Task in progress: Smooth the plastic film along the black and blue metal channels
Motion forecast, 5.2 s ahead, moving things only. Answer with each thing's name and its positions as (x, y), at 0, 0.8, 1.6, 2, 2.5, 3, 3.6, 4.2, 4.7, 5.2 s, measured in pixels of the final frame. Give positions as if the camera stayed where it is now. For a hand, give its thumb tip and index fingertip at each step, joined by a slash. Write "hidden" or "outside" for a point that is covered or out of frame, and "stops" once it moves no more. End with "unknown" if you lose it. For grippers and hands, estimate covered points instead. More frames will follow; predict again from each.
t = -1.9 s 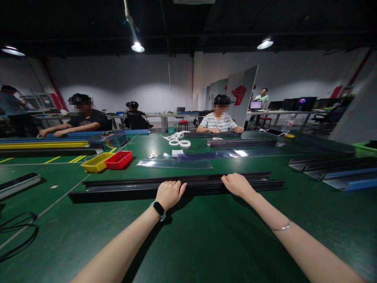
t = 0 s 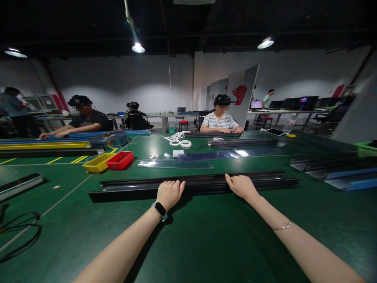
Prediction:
black metal channel: (198, 186) (197, 185) (197, 185) (197, 185) (197, 185) (197, 185) (197, 185) (198, 185) (198, 186) (207, 185)
right hand: (227, 176)/(234, 186) (228, 177)/(232, 183) (227, 179)/(229, 180) (227, 179)/(229, 180) unknown

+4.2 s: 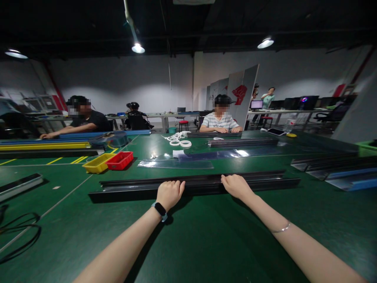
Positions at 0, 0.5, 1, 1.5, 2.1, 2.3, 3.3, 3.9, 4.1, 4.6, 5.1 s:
black metal channel: (198, 186) (198, 186) (207, 185) (211, 185) (211, 185) (211, 185) (218, 184) (219, 185) (219, 185) (216, 186) (216, 186)
right hand: (222, 178)/(228, 186) (222, 177)/(227, 185) (230, 176)/(235, 183) (235, 176)/(240, 182) (235, 178)/(239, 179) (233, 177)/(239, 183) (237, 178)/(238, 179) (233, 183)/(235, 186) (232, 183)/(235, 186) (226, 180)/(230, 180) (221, 185)/(226, 186)

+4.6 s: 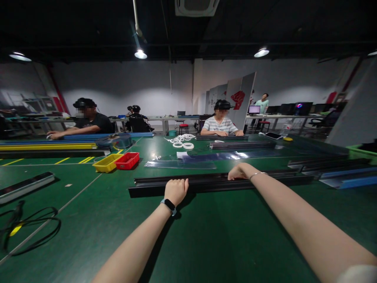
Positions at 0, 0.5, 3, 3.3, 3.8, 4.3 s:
black metal channel: (221, 183) (222, 183) (234, 183) (240, 183) (239, 183) (238, 188)
left hand: (188, 182)/(184, 186) (188, 181)/(184, 187) (187, 183)/(183, 186) (187, 183)/(182, 187) (187, 183)/(182, 188) (181, 190)/(176, 194)
right hand: (230, 179)/(234, 179) (225, 183)/(230, 185) (221, 183)/(221, 186) (226, 183)/(227, 186) (209, 184)/(209, 187) (204, 188)/(203, 191)

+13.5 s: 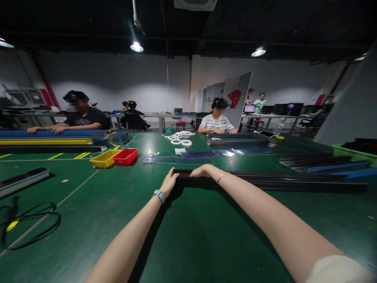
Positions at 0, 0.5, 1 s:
right hand: (192, 179)/(194, 183) (196, 178)/(197, 181) (197, 175)/(200, 178)

